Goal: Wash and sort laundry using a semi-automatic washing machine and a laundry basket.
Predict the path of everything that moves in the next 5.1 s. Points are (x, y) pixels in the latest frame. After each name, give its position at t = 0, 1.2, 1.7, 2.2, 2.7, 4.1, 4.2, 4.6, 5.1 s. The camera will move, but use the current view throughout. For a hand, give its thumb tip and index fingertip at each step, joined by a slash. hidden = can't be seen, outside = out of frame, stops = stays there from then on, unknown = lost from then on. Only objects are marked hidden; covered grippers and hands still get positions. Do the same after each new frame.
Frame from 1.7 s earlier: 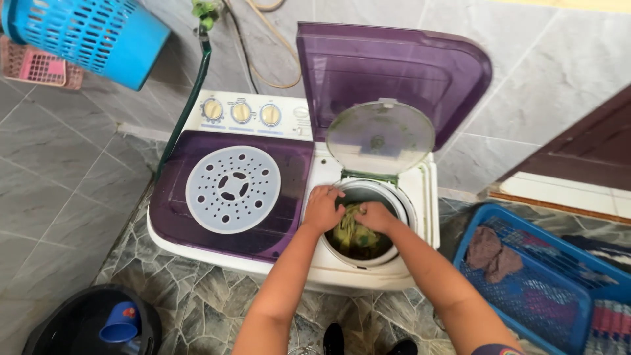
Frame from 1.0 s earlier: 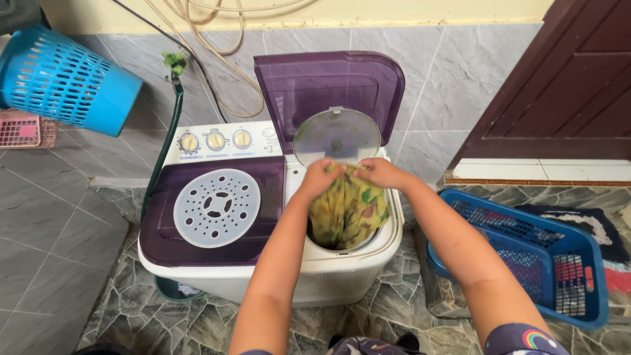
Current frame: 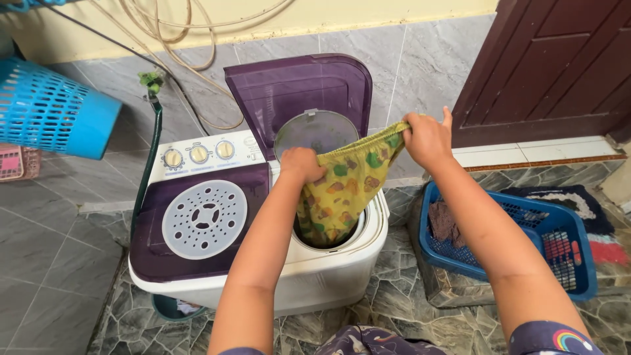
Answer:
yellow-green patterned pants: (340, 185) (537, 166) outside outside outside (533, 194) (538, 185) (491, 209) (478, 191)
left hand: (322, 170)/(311, 165) (548, 113)/(544, 106) outside outside outside (517, 132)/(513, 129) (516, 115)/(516, 107) (471, 160)/(465, 158) (528, 131)/(522, 119)
right hand: (406, 129)/(406, 124) outside outside outside outside outside outside (556, 188)/(561, 185) (536, 141)/(537, 141)

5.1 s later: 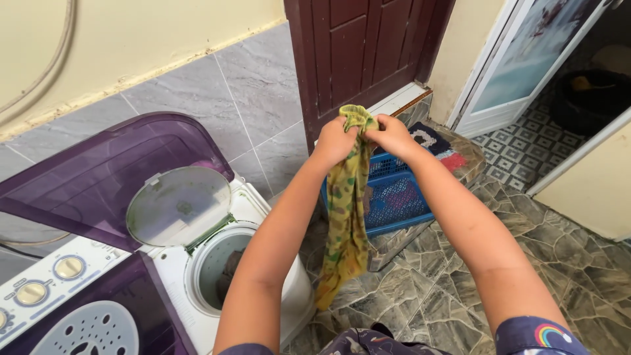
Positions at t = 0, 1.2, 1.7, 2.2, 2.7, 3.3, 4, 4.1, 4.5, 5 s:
yellow-green patterned pants: (347, 197) (369, 142) (370, 161) (370, 201) (368, 221) (365, 237) (368, 235) (370, 236) (359, 241) (359, 241)
left hand: (355, 126)/(346, 116) (398, 55)/(392, 46) (377, 95)/(375, 91) (372, 165)/(371, 168) (358, 197)/(355, 201) (362, 233)/(358, 234) (361, 219)/(359, 214) (360, 214)/(358, 207) (348, 187)/(345, 176) (283, 151)/(273, 133)
right hand: (365, 133)/(367, 130) (397, 50)/(403, 41) (386, 97)/(392, 85) (382, 173)/(385, 163) (384, 198)/(385, 188) (378, 235)/(378, 226) (381, 223)/(378, 215) (382, 219)/(379, 211) (376, 195)/(370, 182) (314, 150)/(301, 134)

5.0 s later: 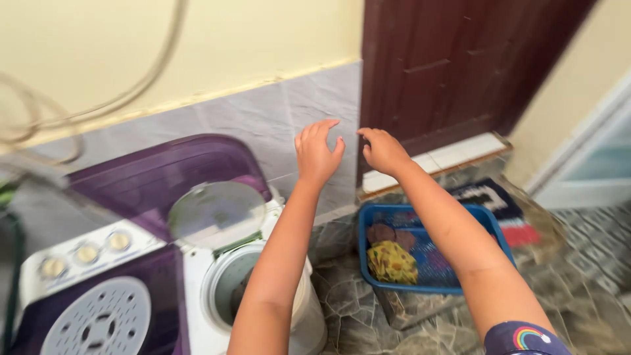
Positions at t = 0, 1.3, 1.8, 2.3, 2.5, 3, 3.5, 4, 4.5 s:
olive-brown trousers: (239, 298) (239, 298) (239, 298) (253, 297) (252, 298) (255, 298) (241, 287) (224, 265) (237, 247)
left hand: (340, 139)/(336, 121) (162, 261)/(149, 252) (181, 268)/(172, 259) (192, 272)/(188, 263) (192, 271)/(188, 263) (193, 269)/(189, 263) (191, 267)/(188, 260) (194, 257)/(181, 233) (233, 259)/(212, 214)
right hand: (366, 147)/(358, 131) (214, 260)/(206, 259) (226, 272)/(221, 269) (235, 278)/(223, 270) (240, 287)/(230, 278) (241, 290)/(240, 282) (213, 287)/(221, 279) (211, 246)/(216, 234) (227, 212)/(230, 200)

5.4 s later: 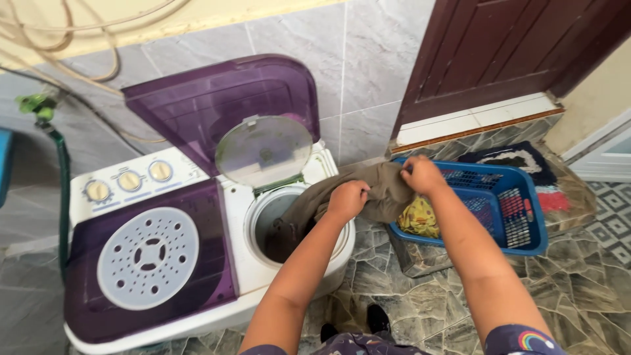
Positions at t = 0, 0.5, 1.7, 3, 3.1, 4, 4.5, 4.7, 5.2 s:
olive-brown trousers: (367, 192) (354, 201) (322, 212) (300, 211) (316, 209) (349, 185) (356, 160) (366, 160) (358, 199)
left hand: (366, 192)/(368, 187) (353, 162)/(353, 149) (251, 213)/(243, 197) (279, 197)/(273, 179) (285, 197)/(279, 177) (306, 187)/(301, 183) (312, 149)/(308, 146) (336, 149)/(331, 145) (369, 189)/(365, 185)
right hand: (401, 172)/(406, 166) (383, 152)/(380, 145) (298, 257)/(302, 238) (300, 183)/(290, 182) (300, 174)/(292, 174) (367, 127)/(361, 129) (395, 110)/(388, 111) (405, 111)/(399, 112) (388, 137)/(381, 139)

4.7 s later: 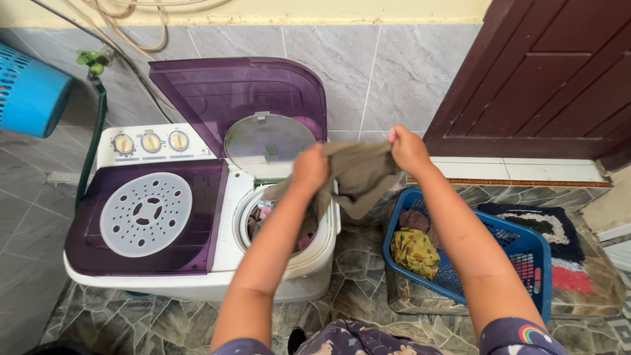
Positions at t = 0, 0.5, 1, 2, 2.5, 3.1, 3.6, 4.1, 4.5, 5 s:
olive-brown trousers: (347, 176) (339, 213) (311, 213) (282, 224) (270, 217) (301, 207) (349, 230) (378, 234) (401, 268) (413, 254)
left hand: (323, 159)/(320, 154) (352, 206)/(351, 201) (282, 169)/(285, 162) (231, 197)/(235, 189) (251, 210)/(251, 190) (278, 182)/(272, 171) (296, 167)/(293, 165) (375, 161)/(366, 160) (446, 201)/(436, 191) (470, 199)/(468, 193)
right hand: (398, 138)/(392, 138) (380, 160)/(373, 160) (329, 174)/(324, 172) (275, 208)/(282, 209) (271, 187)/(277, 185) (306, 144)/(306, 140) (394, 180)/(398, 177) (431, 216)/(436, 223) (458, 202)/(451, 196) (461, 174)/(436, 168)

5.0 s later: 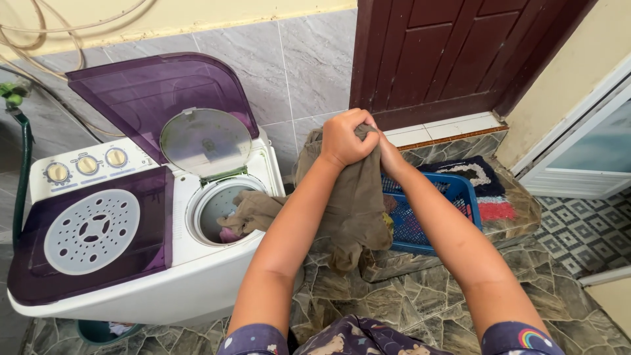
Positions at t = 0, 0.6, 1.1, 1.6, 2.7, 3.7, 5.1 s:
olive-brown trousers: (350, 197) (370, 188) (425, 188) (486, 205) (530, 225) (524, 213) (455, 188)
left hand: (373, 130)/(370, 126) (397, 134)/(398, 113) (443, 133)/(436, 119) (536, 138)/(527, 137) (542, 150)/(533, 143) (527, 137)/(531, 127) (517, 138)/(510, 117)
right hand: (377, 125)/(359, 128) (418, 119)/(404, 125) (545, 116)/(523, 128) outside/(609, 177) (609, 237)/outside outside (501, 152)/(521, 118)

